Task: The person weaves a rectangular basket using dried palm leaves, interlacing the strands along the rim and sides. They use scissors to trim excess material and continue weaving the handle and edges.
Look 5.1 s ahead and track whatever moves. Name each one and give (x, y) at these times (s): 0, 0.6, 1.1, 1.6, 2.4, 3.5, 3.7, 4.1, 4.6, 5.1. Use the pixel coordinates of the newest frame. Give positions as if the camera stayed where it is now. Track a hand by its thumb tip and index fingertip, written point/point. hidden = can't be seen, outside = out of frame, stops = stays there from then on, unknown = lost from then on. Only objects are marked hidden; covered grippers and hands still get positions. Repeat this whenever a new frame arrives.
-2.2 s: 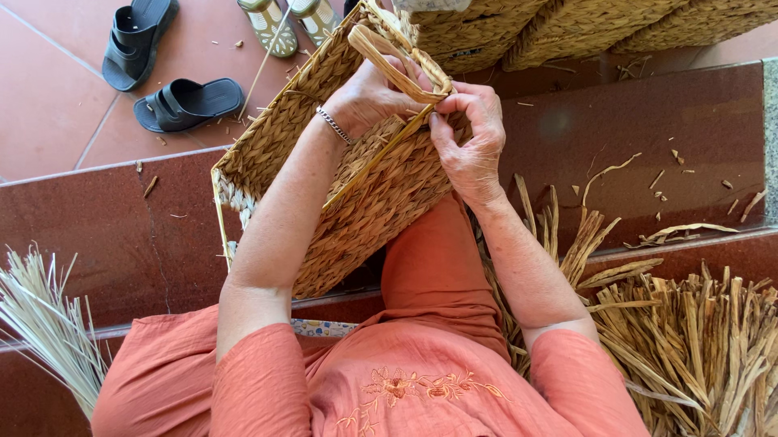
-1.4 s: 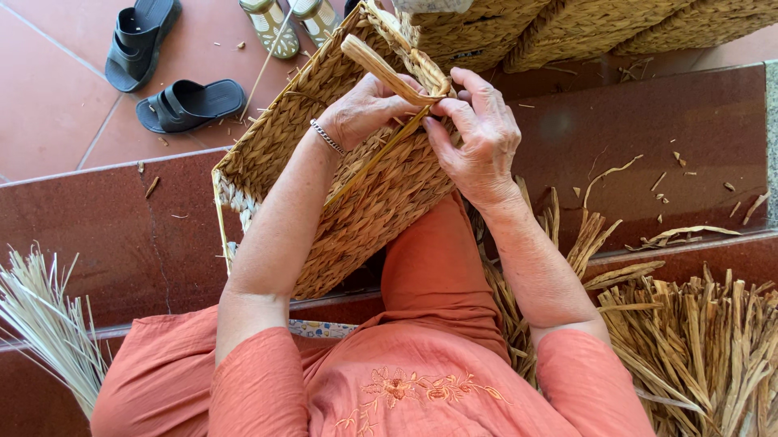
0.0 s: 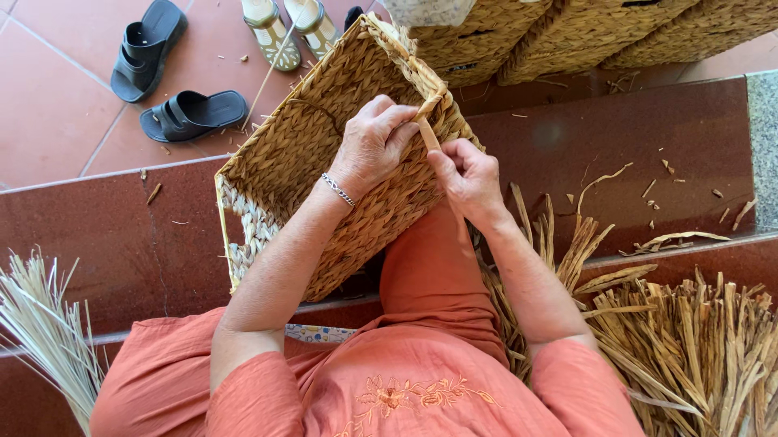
dried palm leaf weaving strand: (435, 148) (423, 150) (363, 82) (363, 87) (388, 96) (390, 91) (388, 101) (387, 94) (389, 89) (384, 101)
left hand: (417, 125)/(414, 113) (421, 138)/(421, 109) (346, 60)/(292, 26) (313, 46)/(304, 47) (420, 124)/(421, 108) (425, 124)/(420, 115) (419, 126)/(423, 117) (420, 123)/(422, 113) (426, 121)/(423, 105) (428, 115)/(433, 113)
right hand: (431, 156)/(438, 158) (413, 174)/(426, 182) (420, 136)/(456, 88) (422, 131)/(457, 92) (424, 135)/(460, 91) (420, 137)/(433, 124) (418, 137)/(431, 123) (420, 132)/(426, 124) (421, 135)/(433, 125) (425, 131)/(434, 126)

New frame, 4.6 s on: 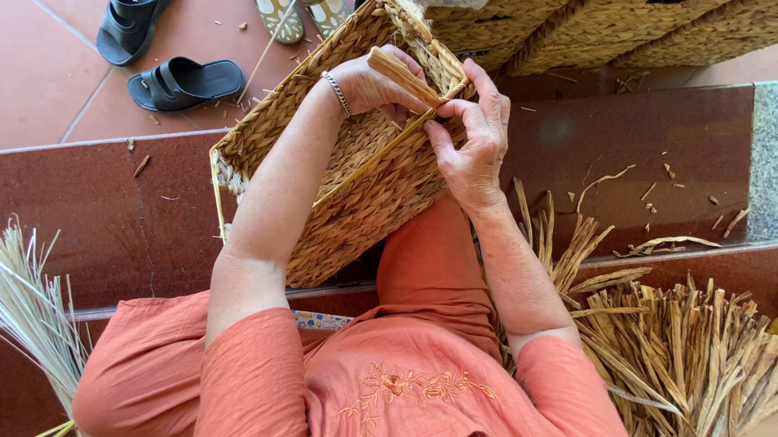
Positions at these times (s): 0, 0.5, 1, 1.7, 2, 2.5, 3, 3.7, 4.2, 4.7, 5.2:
rectangular woven basket: (346, 146) (347, 145) (348, 143) (353, 144) (353, 140) (360, 135) (355, 149) (371, 150) stops
dried palm leaf weaving strand: (399, 73) (393, 84) (395, 108) (446, 165) (443, 152) (441, 129) (441, 129) (426, 155) (403, 144) (343, 75) (351, 79)
left hand: (436, 109)/(433, 92) (437, 103)/(442, 102) (438, 102)/(437, 107) (425, 124)/(428, 106) (421, 111)/(425, 98) (387, 146)/(389, 99) (357, 185)/(343, 149) (407, 112)/(411, 96) (409, 109)/(405, 98) (329, 52)/(311, 29) (320, 65)/(310, 46)
right hand: (429, 123)/(442, 114) (434, 120)/(444, 115) (440, 119)/(444, 125) (467, 226)/(473, 228) (468, 170)/(502, 138) (476, 120)/(494, 86) (451, 158)/(459, 117) (422, 147)/(427, 159) (413, 156)/(429, 164) (421, 117)/(457, 33) (424, 121)/(459, 41)

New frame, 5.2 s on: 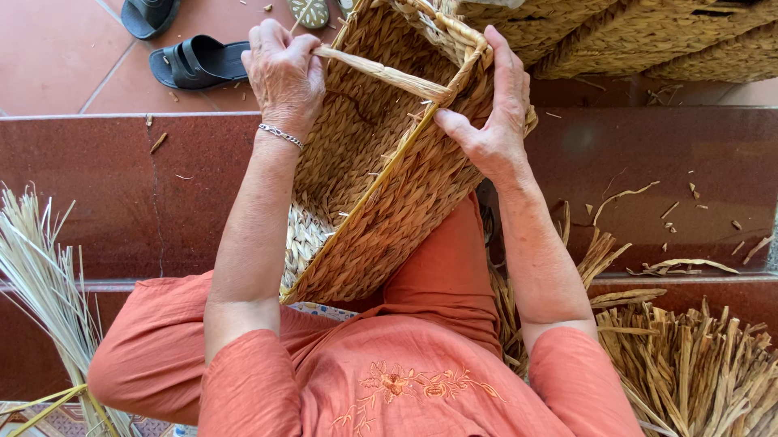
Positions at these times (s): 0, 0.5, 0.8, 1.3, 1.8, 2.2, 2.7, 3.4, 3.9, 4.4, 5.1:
dried palm leaf weaving strand: (374, 69) (390, 98) (393, 107) (406, 115) (399, 108) (403, 112) (456, 153) (436, 137) (434, 141) (365, 83) (382, 85)
left hand: (344, 52)/(335, 32) (406, 94)/(410, 73) (417, 103)/(420, 82) (435, 108)/(430, 97) (431, 106)/(431, 87) (430, 98)/(430, 94) (422, 118)/(423, 97) (424, 113)/(422, 101) (423, 137)/(417, 111) (386, 89)/(394, 87) (345, 69)/(330, 75)
right hand: (445, 119)/(491, 38) (442, 112)/(495, 40) (438, 112)/(496, 40) (430, 115)/(503, 41) (437, 122)/(451, 111) (461, 131)/(467, 139) (499, 204)/(497, 209) (433, 147)/(444, 164) (429, 164)/(439, 179) (439, 111)/(497, 32) (442, 127)/(506, 50)

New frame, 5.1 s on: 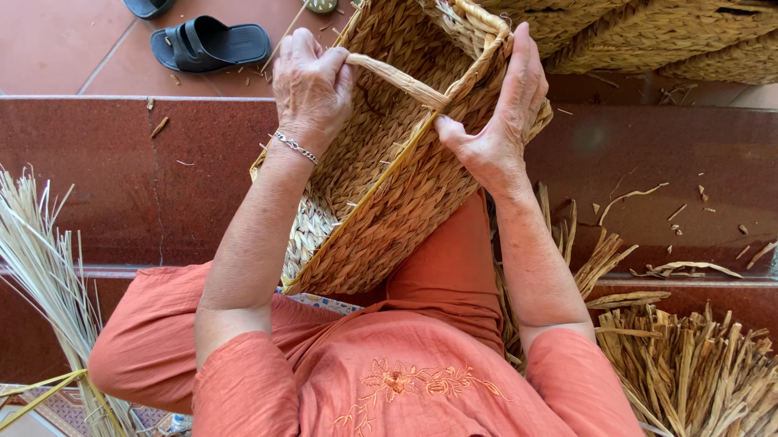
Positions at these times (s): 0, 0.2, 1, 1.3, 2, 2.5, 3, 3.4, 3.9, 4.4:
dried palm leaf weaving strand: (391, 75) (395, 73) (415, 94) (409, 93) (450, 151) (437, 134) (438, 146) (361, 118) (383, 94) (397, 91)
left hand: (354, 57)/(338, 63) (361, 59)/(380, 71) (433, 113)/(434, 95) (427, 110)/(430, 89) (422, 121)/(426, 100) (420, 123)/(415, 115) (424, 127)/(419, 116) (402, 106)/(417, 118) (376, 76)/(320, 16) (384, 88)/(394, 87)
right hand: (452, 120)/(523, 43) (452, 119)/(526, 44) (438, 119)/(524, 48) (437, 121)/(454, 111) (484, 194)/(487, 197) (438, 149)/(440, 151) (431, 166)/(439, 179) (451, 101)/(496, 43) (431, 132)/(519, 42) (447, 132)/(521, 45)

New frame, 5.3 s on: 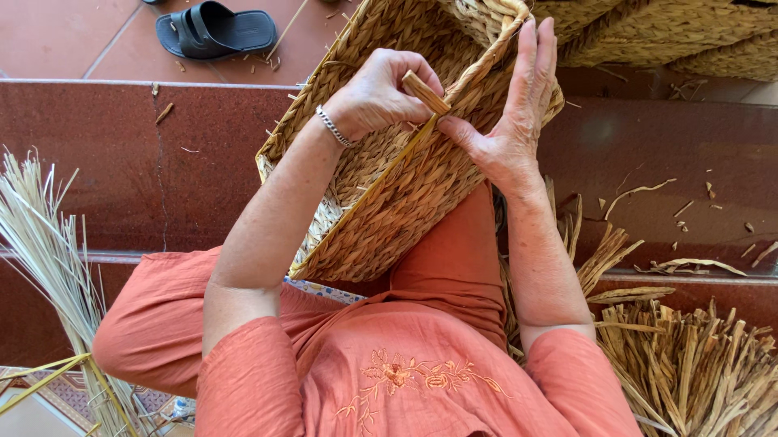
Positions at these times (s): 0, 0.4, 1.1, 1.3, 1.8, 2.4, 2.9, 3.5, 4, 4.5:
dried palm leaf weaving strand: (422, 91) (418, 95) (450, 150) (445, 145) (434, 141) (393, 108) (397, 95) (413, 101) (417, 107) (417, 107)
left hand: (434, 114)/(435, 97) (434, 112)/(440, 94) (427, 114)/(437, 106) (431, 123)/(431, 99) (424, 121)/(424, 102) (392, 101)/(407, 98) (390, 113)/(389, 79) (415, 100)/(416, 85) (430, 114)/(423, 99) (423, 109)/(440, 94)
right hand: (441, 128)/(530, 38) (436, 123)/(448, 118) (478, 189)/(479, 189) (458, 181)/(460, 163) (425, 162)/(435, 173) (455, 96)/(463, 62) (458, 129)/(443, 119) (470, 130)/(439, 121) (468, 138)/(443, 124) (432, 132)/(444, 123)

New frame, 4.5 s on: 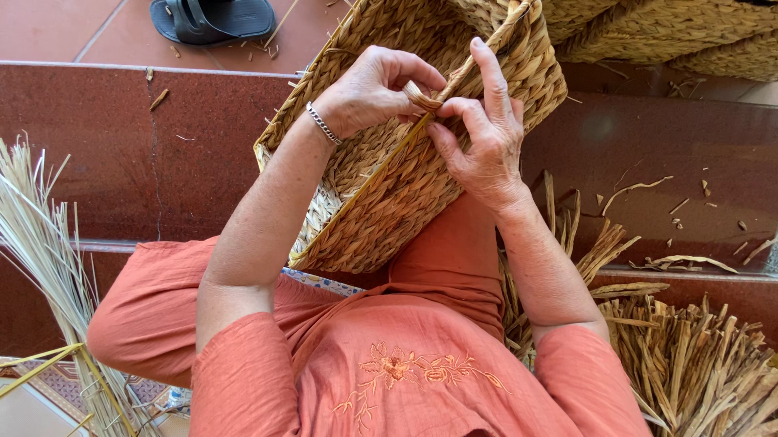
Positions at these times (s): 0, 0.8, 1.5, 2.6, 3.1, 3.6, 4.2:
dried palm leaf weaving strand: (419, 98) (435, 149) (431, 139) (411, 115) (419, 113) (428, 112) (421, 107)
left hand: (425, 101)/(443, 86) (422, 121)/(424, 110) (439, 103)/(429, 98) (380, 112)/(380, 107) (414, 111)/(418, 102) (428, 116)/(420, 114) (419, 109)/(418, 120)
right hand: (434, 125)/(446, 115) (445, 168)/(445, 158) (426, 156)/(435, 168) (438, 132)/(447, 80) (436, 133)/(448, 84) (431, 126)/(458, 100) (427, 126)/(433, 131)

